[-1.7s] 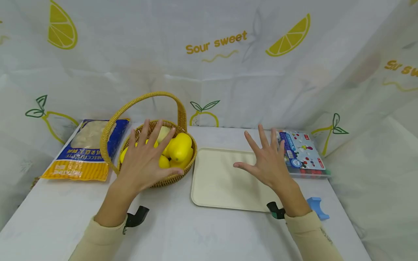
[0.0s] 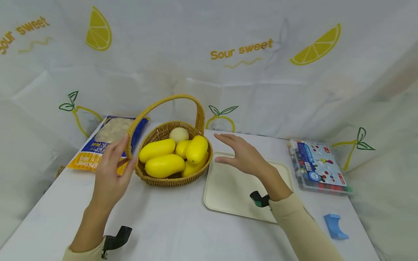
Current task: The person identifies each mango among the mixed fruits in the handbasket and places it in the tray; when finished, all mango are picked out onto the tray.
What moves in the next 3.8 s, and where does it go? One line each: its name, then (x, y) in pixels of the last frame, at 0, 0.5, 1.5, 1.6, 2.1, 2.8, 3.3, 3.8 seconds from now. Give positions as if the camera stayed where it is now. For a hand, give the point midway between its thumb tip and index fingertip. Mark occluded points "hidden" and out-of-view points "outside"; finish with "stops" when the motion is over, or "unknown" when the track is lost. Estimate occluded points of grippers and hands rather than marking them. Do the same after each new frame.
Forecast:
yellow mango: (197, 149) (197, 149) (195, 151) (195, 151) (195, 149) (213, 140) (231, 137) (233, 147)
right hand: (220, 148) (207, 145) (197, 153) (197, 153) (199, 149) (214, 139) (232, 134) (234, 143)

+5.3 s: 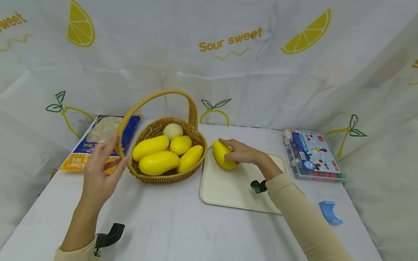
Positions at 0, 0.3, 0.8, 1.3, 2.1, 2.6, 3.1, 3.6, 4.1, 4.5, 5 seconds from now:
yellow mango: (223, 155) (220, 156) (217, 157) (215, 157) stops
right hand: (226, 149) (222, 151) (221, 152) (220, 153) (223, 151) (225, 145) (213, 140) (185, 148) (170, 157) (163, 162) (163, 162)

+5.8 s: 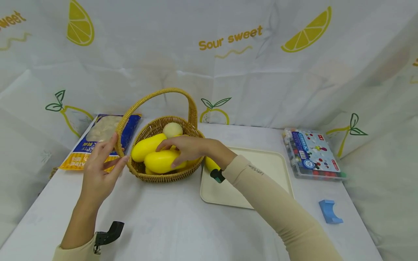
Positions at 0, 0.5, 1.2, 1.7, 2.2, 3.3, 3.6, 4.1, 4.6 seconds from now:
yellow mango: (164, 161) (174, 154) (215, 133) (241, 132) (251, 139) (237, 157) stops
right hand: (168, 160) (177, 152) (219, 129) (243, 128) (252, 136) (239, 153) stops

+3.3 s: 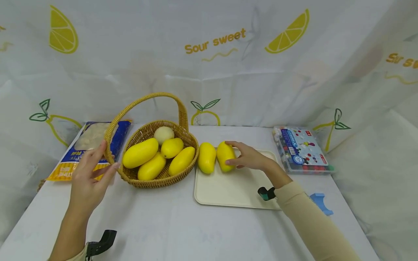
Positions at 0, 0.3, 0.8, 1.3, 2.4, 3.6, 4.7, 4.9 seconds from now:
right hand: (230, 153) (229, 154) (231, 155) (231, 155) (234, 147) (194, 146) (139, 153) (136, 154)

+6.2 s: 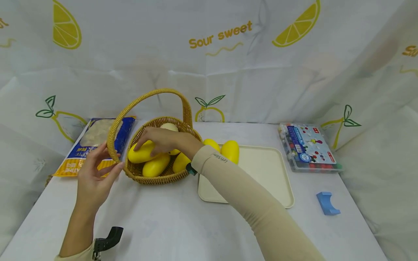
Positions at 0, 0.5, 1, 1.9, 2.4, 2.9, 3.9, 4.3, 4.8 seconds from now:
yellow mango: (144, 152) (147, 151) (148, 149) (171, 141) (215, 122) (252, 128) (256, 156) (253, 158) (252, 158)
right hand: (145, 155) (147, 154) (148, 151) (172, 139) (217, 120) (254, 125) (258, 154) stops

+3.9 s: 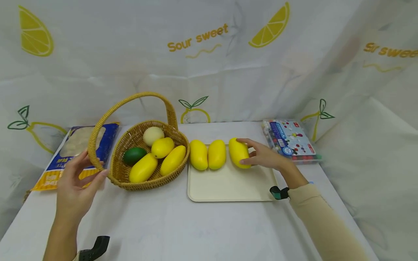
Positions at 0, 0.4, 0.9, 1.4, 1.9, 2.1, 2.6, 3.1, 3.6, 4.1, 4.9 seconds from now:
right hand: (243, 151) (242, 153) (241, 153) (241, 152) (240, 152) (242, 151) (245, 147) (238, 138) (217, 137) (190, 143) (171, 151)

